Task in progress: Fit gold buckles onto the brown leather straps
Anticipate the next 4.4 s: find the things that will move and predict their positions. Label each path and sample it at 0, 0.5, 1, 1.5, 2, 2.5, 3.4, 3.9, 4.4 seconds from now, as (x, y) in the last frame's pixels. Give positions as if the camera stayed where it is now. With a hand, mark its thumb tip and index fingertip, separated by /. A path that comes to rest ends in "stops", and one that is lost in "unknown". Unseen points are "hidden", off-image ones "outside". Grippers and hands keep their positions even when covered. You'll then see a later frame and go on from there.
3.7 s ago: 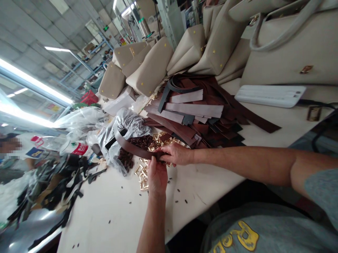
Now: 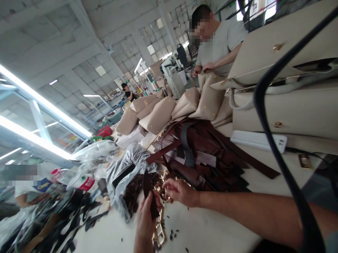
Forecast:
brown leather strap: (147, 176) (173, 177) (180, 207) (177, 190) (181, 183) (206, 169) (220, 169) (228, 170) (224, 170)
left hand: (155, 191)/(158, 193) (189, 226)/(195, 226) (137, 219)/(159, 192) (171, 205)/(170, 196) (157, 201)/(156, 197) (161, 198)/(160, 191) (172, 200)/(172, 196) (165, 216)/(174, 220) outside
right hand: (166, 193)/(164, 191) (174, 158)/(169, 152) (191, 205)/(184, 208) (186, 180)/(183, 181) (192, 175)/(189, 179) (172, 210)/(163, 193) (174, 198)/(177, 199) (177, 190)/(177, 190) (177, 190)/(177, 190)

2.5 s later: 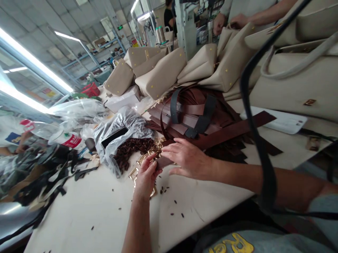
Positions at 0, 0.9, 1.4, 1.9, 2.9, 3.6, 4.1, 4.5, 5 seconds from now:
brown leather strap: (212, 140) (226, 142) (232, 144) (228, 143) (235, 146) (232, 148) (230, 146) (233, 146) (224, 149)
left hand: (157, 161)/(155, 155) (168, 164)/(168, 161) (166, 178)/(173, 182) outside (152, 157)/(151, 158) (157, 158)/(156, 153) (155, 160)/(157, 163) (165, 162)/(163, 158) (168, 162)/(166, 161)
right hand: (169, 173)/(160, 157) (170, 163)/(172, 164) (173, 156)/(173, 157) (173, 156)/(173, 156) (171, 155)/(172, 154) (170, 160)/(172, 158) (168, 167)/(169, 164) (170, 162)/(171, 159) (168, 167)/(163, 160)

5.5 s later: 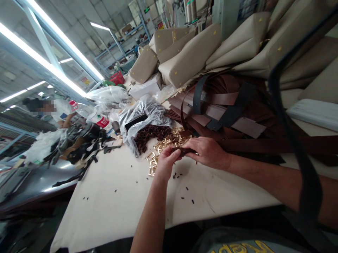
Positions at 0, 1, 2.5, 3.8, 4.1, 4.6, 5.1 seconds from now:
brown leather strap: (254, 145) (259, 146) (265, 147) (267, 147) (263, 147) (251, 150) (256, 150)
gold buckle: hidden (149, 152) (161, 147) hidden (161, 145) (165, 145) (167, 148)
left hand: (181, 150)/(179, 150) (150, 155)/(151, 155) (163, 149)/(160, 145) unknown
right hand: (186, 152)/(184, 150) (186, 152)/(186, 151) (188, 153)/(186, 151) (188, 153)/(185, 151) (187, 157)/(185, 155) (186, 165)/(184, 164) (186, 160)/(185, 157)

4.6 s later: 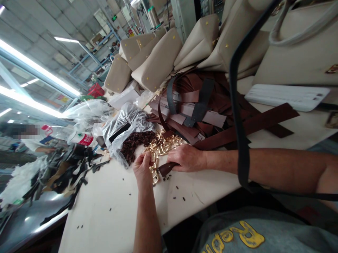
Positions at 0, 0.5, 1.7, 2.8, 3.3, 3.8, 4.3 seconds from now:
brown leather strap: (223, 138) (227, 136) (222, 140) (216, 140) (216, 139) (215, 137) (214, 142)
gold buckle: (148, 151) (152, 154) (161, 151) (168, 151) (168, 151) (169, 152) (169, 155)
left hand: (149, 152)/(150, 156) (152, 153)/(151, 157) (164, 152)/(164, 156) (169, 153)/(165, 149) (162, 152)/(159, 148) (164, 153)/(160, 151) (165, 154)/(164, 154)
right hand: (172, 166)/(170, 165) (171, 160)/(171, 157) (170, 153)/(169, 146) (171, 152)/(170, 153) (170, 151)/(170, 152) (172, 155)/(171, 155) (171, 157)/(172, 157)

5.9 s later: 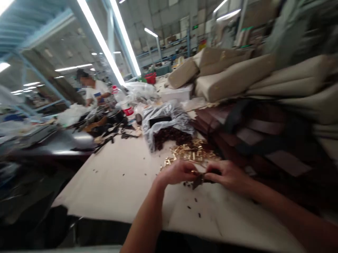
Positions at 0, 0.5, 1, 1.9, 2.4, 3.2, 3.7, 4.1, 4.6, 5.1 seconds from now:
brown leather strap: (211, 171) (256, 169) (215, 137) (205, 134) (205, 137) (200, 139) (206, 133) (206, 132) (204, 133) (198, 137)
gold buckle: (200, 174) (190, 166) (210, 174) (206, 152) (211, 151) (205, 151) (210, 146) (209, 145) (207, 147) (202, 151)
left hand: (202, 178)/(201, 180) (190, 165)/(186, 163) (212, 179)/(211, 176) (214, 166)/(211, 166) (210, 163)/(206, 162) (193, 151)/(191, 150) unknown
right hand: (204, 175)/(208, 177) (201, 190)/(198, 183) (212, 155)/(212, 162) (208, 160)/(204, 162) (210, 159)/(208, 159) (207, 163)/(206, 162) (212, 155)/(212, 158) (212, 154)/(213, 159) (211, 155)/(213, 162) (205, 161)/(206, 163)

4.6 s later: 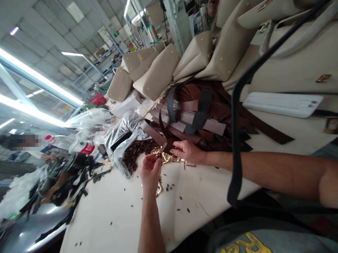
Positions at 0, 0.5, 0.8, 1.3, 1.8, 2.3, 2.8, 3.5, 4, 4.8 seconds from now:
brown leather strap: (155, 136) (154, 142) (153, 144) (154, 145) (154, 149) (154, 145) (156, 145) (146, 161) (140, 169) (140, 167)
gold buckle: (164, 145) (163, 152) (163, 153) (164, 154) (164, 159) (166, 155) (167, 157) (168, 169) (168, 173) hidden
left hand: (161, 158)/(156, 156) (158, 160)/(157, 157) (161, 159)/(159, 156) (163, 161)/(160, 157) (162, 161)/(163, 162) (168, 162)/(164, 157) (169, 163)/(167, 161) (165, 173)/(168, 165) (157, 171)/(163, 163) (169, 161)/(171, 156)
right hand: (170, 152)/(175, 155) (170, 158)/(172, 159) (170, 160)/(173, 161) (171, 160)/(174, 161) (172, 164)/(176, 163) (172, 161)/(175, 161) (170, 162)/(174, 162) (172, 177)/(173, 177) (175, 180)/(176, 179) (170, 171)/(164, 170)

